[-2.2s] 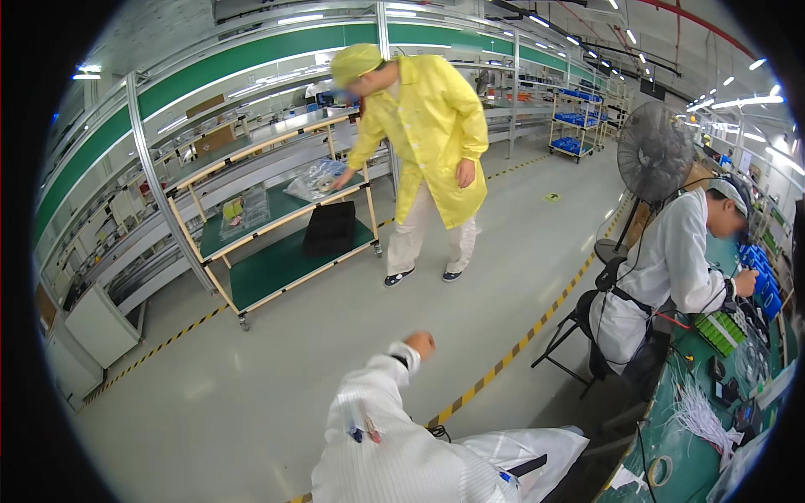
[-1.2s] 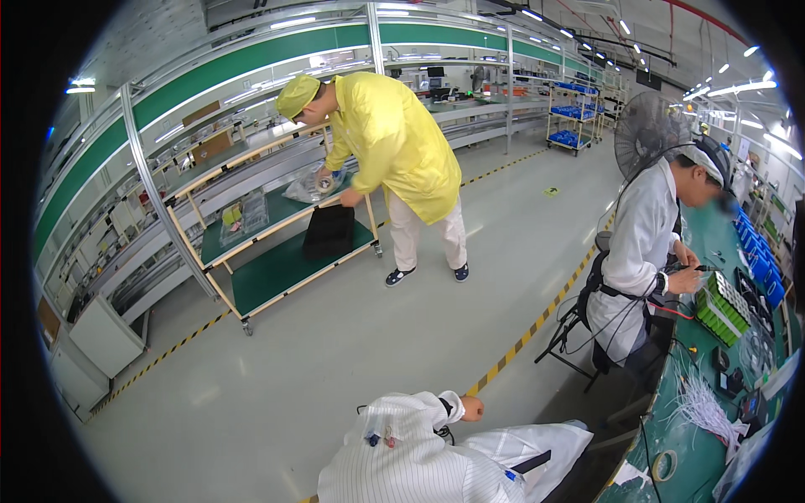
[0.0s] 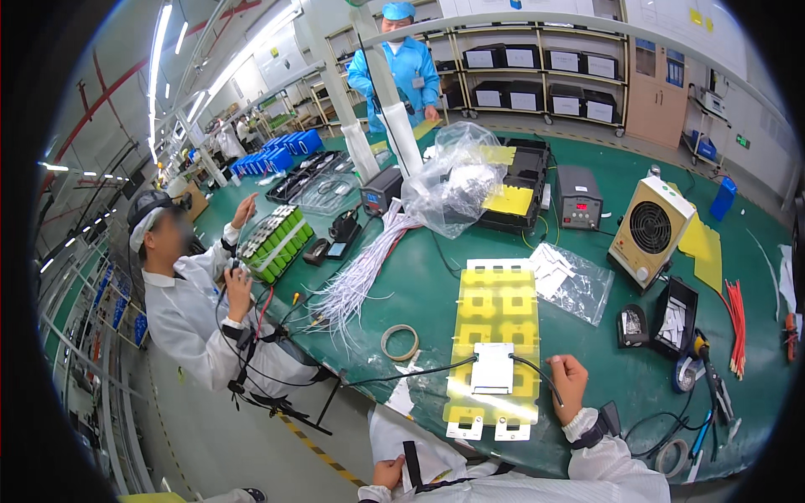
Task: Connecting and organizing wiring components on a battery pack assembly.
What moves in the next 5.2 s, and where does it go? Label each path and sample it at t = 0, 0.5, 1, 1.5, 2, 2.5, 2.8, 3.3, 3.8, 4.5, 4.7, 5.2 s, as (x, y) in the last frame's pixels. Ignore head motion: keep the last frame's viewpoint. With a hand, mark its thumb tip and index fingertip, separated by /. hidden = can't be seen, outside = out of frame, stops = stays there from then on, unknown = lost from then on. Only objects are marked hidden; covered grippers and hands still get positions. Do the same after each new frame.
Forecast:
left hand: (402, 458)/(402, 471) (412, 451)/(413, 470) (407, 450)/(410, 461) (408, 452)/(409, 463) (406, 452)/(409, 464) (407, 445)/(411, 466) (418, 435)/(420, 457) (442, 422)/(444, 437) (432, 431)/(432, 446) (430, 432)/(430, 446) stops
right hand: (557, 357)/(549, 366) (566, 364)/(562, 354) (554, 348)/(553, 334) (551, 354)/(553, 339) (549, 356)/(553, 343) (552, 360)/(553, 355) (565, 361)/(560, 356) (556, 357)/(554, 363) (559, 360)/(555, 371) stops

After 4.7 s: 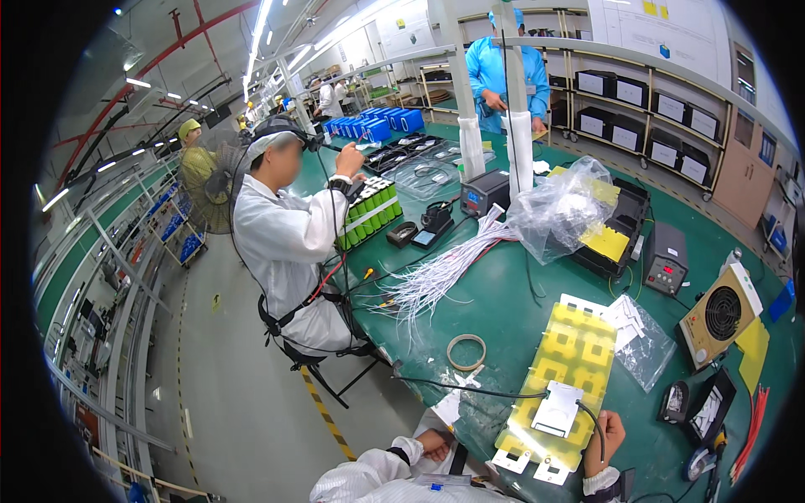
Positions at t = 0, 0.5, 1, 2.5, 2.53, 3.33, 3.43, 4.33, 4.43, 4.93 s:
left hand: (452, 436)/(447, 451) (448, 440)/(447, 451) (451, 437)/(446, 451) (454, 437)/(447, 452) (453, 439)/(447, 453) (435, 427)/(428, 439) (436, 427)/(429, 439) (436, 430)/(430, 445) (438, 434)/(432, 447) (443, 435)/(438, 449)
right hand: (604, 412)/(596, 420) (604, 412)/(595, 421) (604, 411)/(595, 420) (606, 418)/(600, 424) (606, 418)/(599, 424) (590, 412)/(587, 412) (589, 415)/(585, 414) (584, 415)/(582, 415) (587, 415)/(585, 415) (591, 414)/(587, 417)

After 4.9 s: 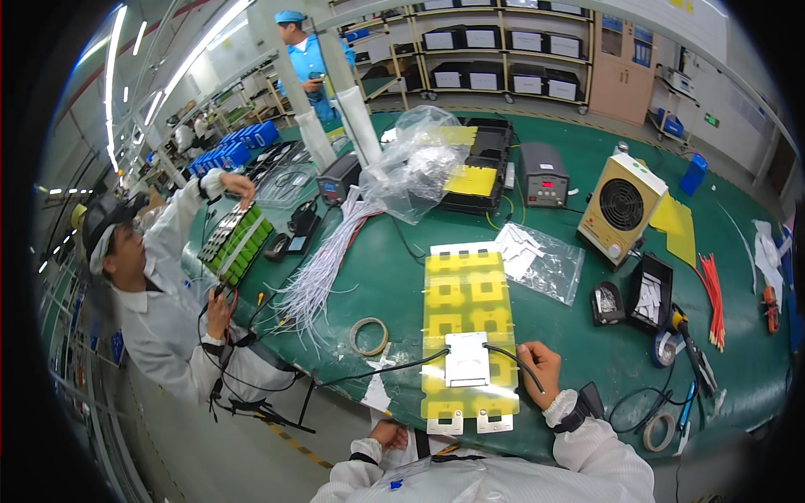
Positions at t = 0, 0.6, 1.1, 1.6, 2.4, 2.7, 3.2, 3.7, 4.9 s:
right hand: (520, 348)/(519, 352) (530, 341)/(527, 349) (606, 338)/(596, 340) (612, 337)/(602, 339) (558, 331)/(552, 336) (550, 336)/(544, 341) stops

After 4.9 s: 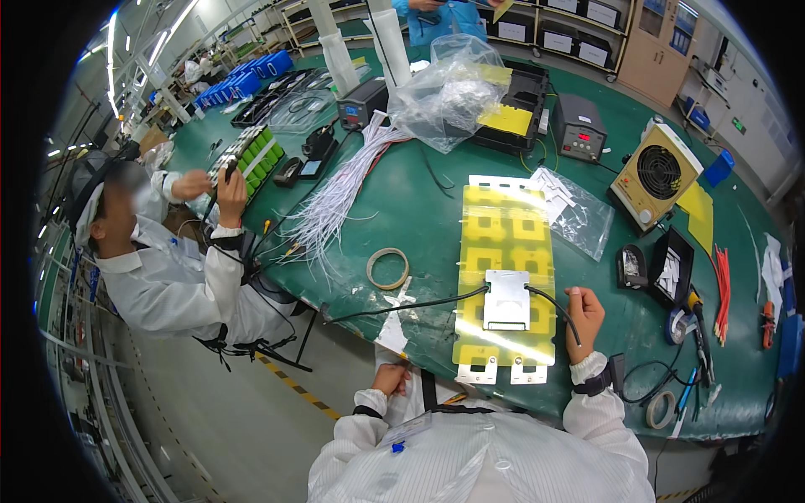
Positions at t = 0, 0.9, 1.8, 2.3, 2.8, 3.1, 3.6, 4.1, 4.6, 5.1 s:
left hand: (404, 367)/(407, 378) (404, 368)/(408, 379) (399, 356)/(404, 362) (394, 359)/(399, 364) (381, 366)/(385, 378) (361, 424)/(343, 411) outside (331, 426)/(311, 411) (425, 332)/(430, 347) (445, 331)/(435, 347)
right hand: (575, 289)/(568, 293) (575, 290)/(568, 295) (562, 293)/(560, 295) (557, 290)/(554, 293) (577, 288)/(567, 295) (584, 283)/(573, 292) stops

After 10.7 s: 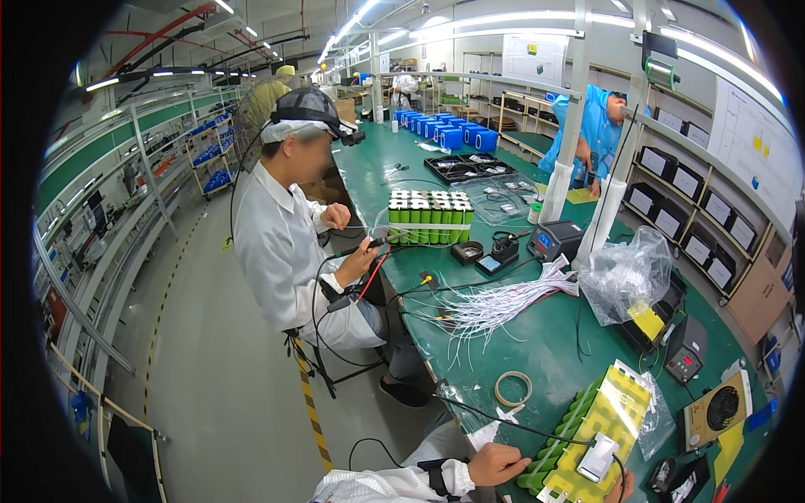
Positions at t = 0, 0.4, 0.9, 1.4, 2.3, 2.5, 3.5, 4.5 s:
right hand: (619, 474)/(616, 470) (620, 472)/(612, 476) (612, 465)/(606, 470) stops

